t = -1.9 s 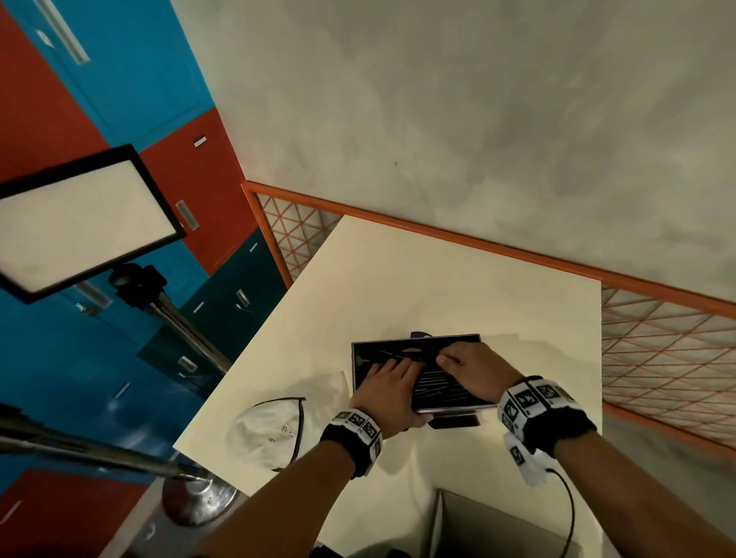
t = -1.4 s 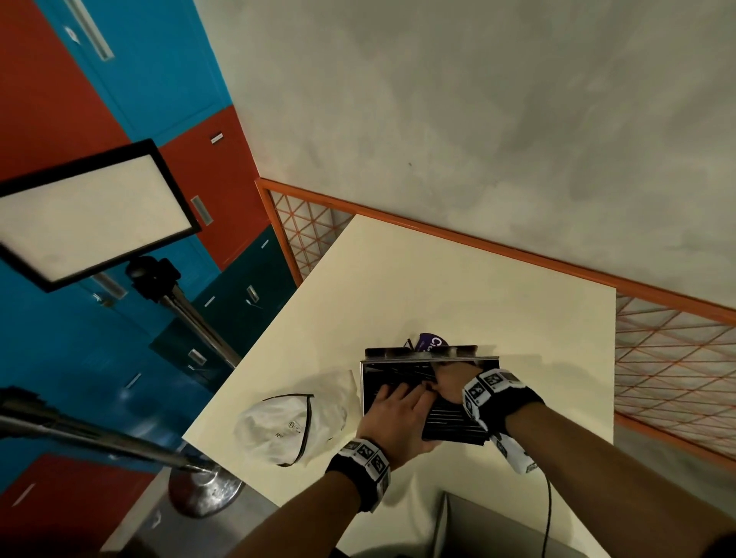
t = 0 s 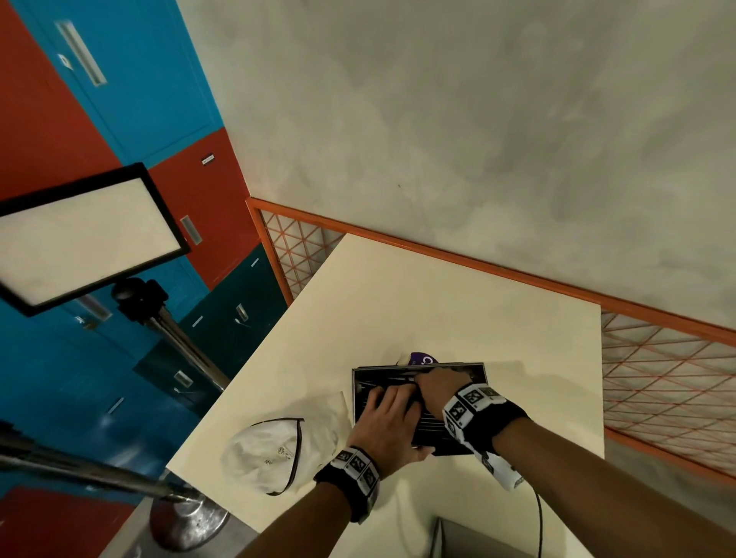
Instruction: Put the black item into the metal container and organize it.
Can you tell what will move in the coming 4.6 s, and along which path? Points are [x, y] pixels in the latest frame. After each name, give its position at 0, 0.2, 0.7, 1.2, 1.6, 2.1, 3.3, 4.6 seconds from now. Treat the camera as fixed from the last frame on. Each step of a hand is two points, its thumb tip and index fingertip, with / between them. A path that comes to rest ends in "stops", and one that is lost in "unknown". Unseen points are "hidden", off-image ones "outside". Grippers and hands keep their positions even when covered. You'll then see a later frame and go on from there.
bunch of black straws: [428, 416] [425, 420] [426, 415] [426, 410] [423, 404] [427, 403] [421, 398] [423, 416]
left hand: [433, 450]/[416, 411] [436, 452]/[421, 409] [436, 446]/[418, 392] [441, 439]/[420, 375] [440, 436]/[421, 393] [442, 445]/[422, 398] [440, 440]/[418, 390] [441, 454]/[417, 399]
right hand: [421, 386]/[421, 390] [423, 387]/[426, 390] [427, 385]/[426, 384] [448, 400]/[426, 378] [441, 410]/[427, 397] [467, 383]/[482, 366] [427, 397]/[419, 382] [424, 397]/[416, 393]

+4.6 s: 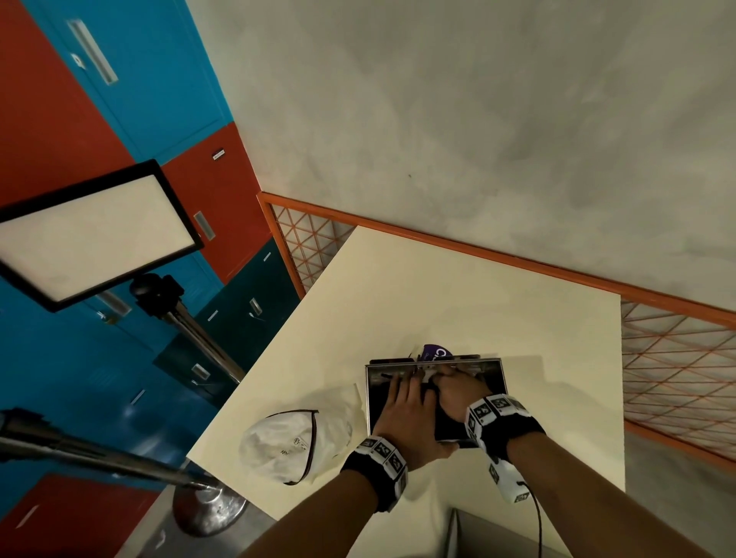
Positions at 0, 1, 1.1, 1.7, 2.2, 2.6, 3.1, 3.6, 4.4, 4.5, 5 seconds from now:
left hand: [456, 446]/[431, 392] [454, 441]/[427, 402] [453, 442]/[427, 402] [453, 441]/[433, 399] [455, 443]/[428, 400] [451, 444]/[430, 395] [445, 440]/[427, 397] [449, 442]/[429, 386] [442, 447]/[425, 398] [444, 448]/[427, 401] [444, 456]/[427, 415]
right hand: [438, 389]/[430, 385] [427, 383]/[413, 390] [429, 385]/[412, 393] [434, 384]/[421, 386] [442, 385]/[444, 379] [444, 399]/[457, 407] [431, 383]/[423, 365] [432, 387]/[425, 381] [448, 447]/[432, 387] [448, 446]/[432, 387] [456, 466]/[444, 418]

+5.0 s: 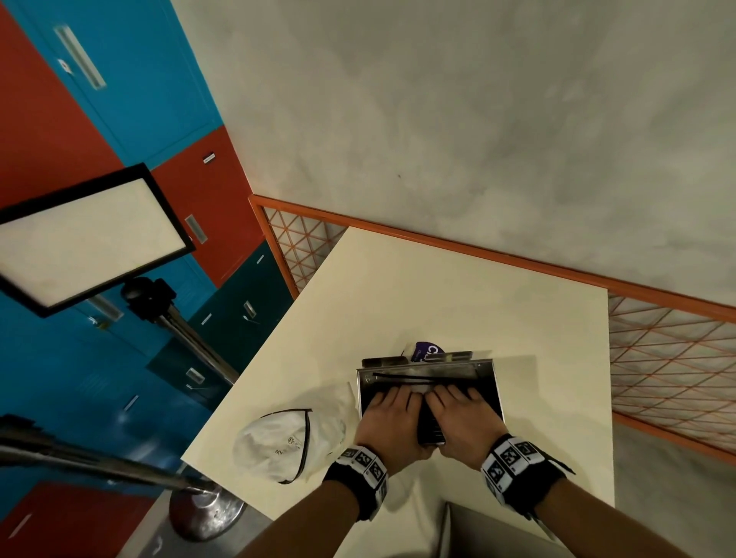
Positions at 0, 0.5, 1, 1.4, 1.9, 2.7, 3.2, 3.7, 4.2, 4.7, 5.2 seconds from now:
bunch of black straws: [427, 414] [426, 400] [427, 395] [425, 388] [426, 390] [427, 386] [424, 387] [427, 389] [428, 390] stops
left hand: [435, 450]/[418, 410] [433, 447]/[416, 417] [434, 442]/[419, 398] [433, 439]/[417, 393] [433, 442]/[416, 405] [426, 433]/[424, 395] [423, 433]/[417, 404] [423, 436]/[415, 417] [416, 434]/[416, 407] [415, 436]/[409, 421] [413, 440]/[411, 417]
right hand: [447, 459]/[435, 413] [448, 461]/[439, 424] [441, 441]/[429, 400] [438, 436]/[427, 391] [440, 436]/[430, 399] [444, 446]/[439, 414] [437, 435]/[431, 399] [441, 430]/[429, 402] [438, 447]/[427, 423] [444, 443]/[425, 408] [443, 447]/[430, 425]

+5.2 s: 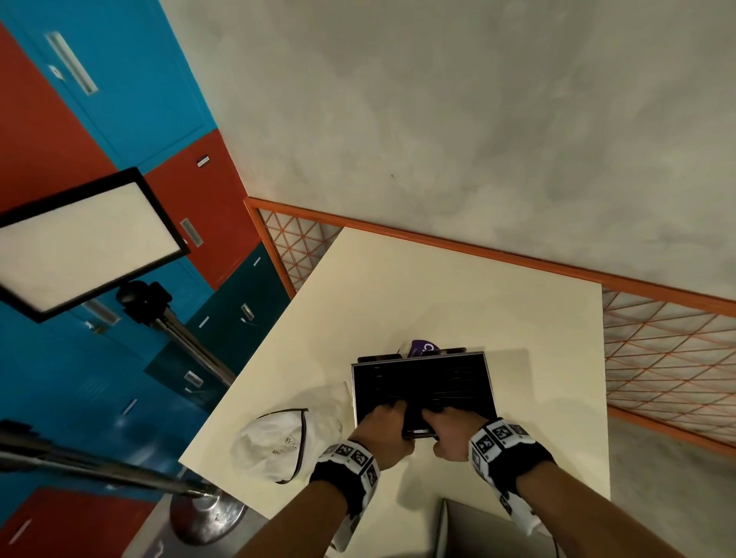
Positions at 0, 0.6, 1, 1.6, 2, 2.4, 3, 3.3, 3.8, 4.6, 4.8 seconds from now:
rectangular metal container: [422, 394] [422, 392] [423, 393] [420, 380] [420, 383] [420, 384] [418, 373] [427, 362] [397, 366] [422, 383] [422, 382]
bunch of black straws: [422, 392] [422, 391] [423, 390] [419, 371] [417, 370] [419, 368] [418, 368] [429, 367] [395, 363] [421, 375] [426, 373]
left hand: [409, 437]/[406, 415] [412, 440]/[408, 420] [410, 441]/[407, 428] [410, 415]/[402, 406] [430, 392]/[412, 357] [388, 367]/[382, 352] [356, 373]/[351, 375] [359, 369]/[354, 365] [338, 386]/[337, 389] [360, 390]/[358, 389] [358, 388]/[357, 384]
right hand: [439, 443]/[425, 421] [437, 439]/[429, 430] [436, 444]/[437, 432] [429, 417]/[427, 416] [418, 369]/[416, 353] [450, 358]/[449, 344] [483, 369]/[487, 365] [496, 367]/[497, 358] [466, 350]/[463, 330] [397, 401]/[405, 401] [390, 393]/[392, 383]

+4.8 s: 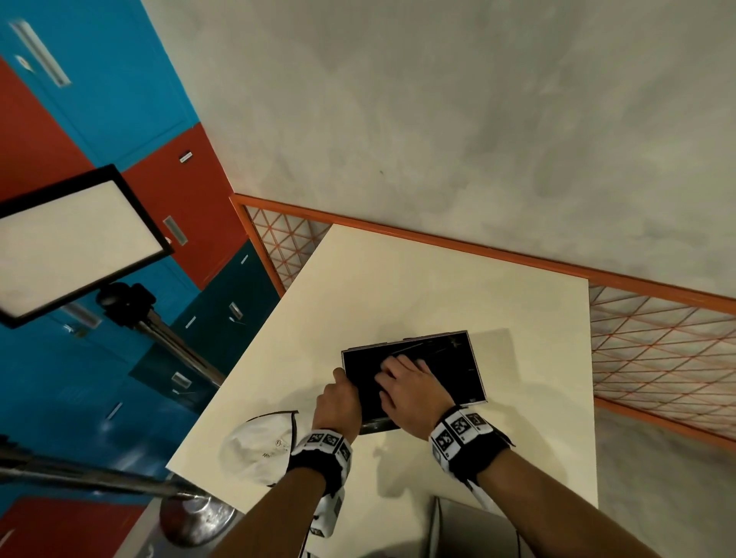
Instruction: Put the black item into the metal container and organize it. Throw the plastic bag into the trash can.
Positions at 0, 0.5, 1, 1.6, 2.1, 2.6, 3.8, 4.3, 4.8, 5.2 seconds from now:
rectangular metal container: [413, 382] [411, 378] [410, 381] [413, 382] [412, 371] [413, 371] [398, 373] [400, 373] [409, 369] [409, 369]
bunch of black straws: [416, 374] [406, 372] [408, 377] [411, 379] [405, 360] [412, 357] [396, 359] [397, 360] [403, 360] [403, 360]
left hand: [349, 389]/[348, 386] [349, 383]/[351, 384] [352, 380]/[350, 388] [351, 378]/[349, 387] [355, 354]/[345, 370] [354, 354]/[344, 371] [336, 371]/[332, 371] [340, 361]/[329, 376] unknown
right hand: [381, 395]/[382, 384] [414, 359]/[424, 343] [431, 349]/[440, 358] [435, 367]/[454, 360] [413, 361]/[421, 358] [374, 364]/[377, 358] [454, 348]/[458, 350] [448, 347]/[456, 354] unknown

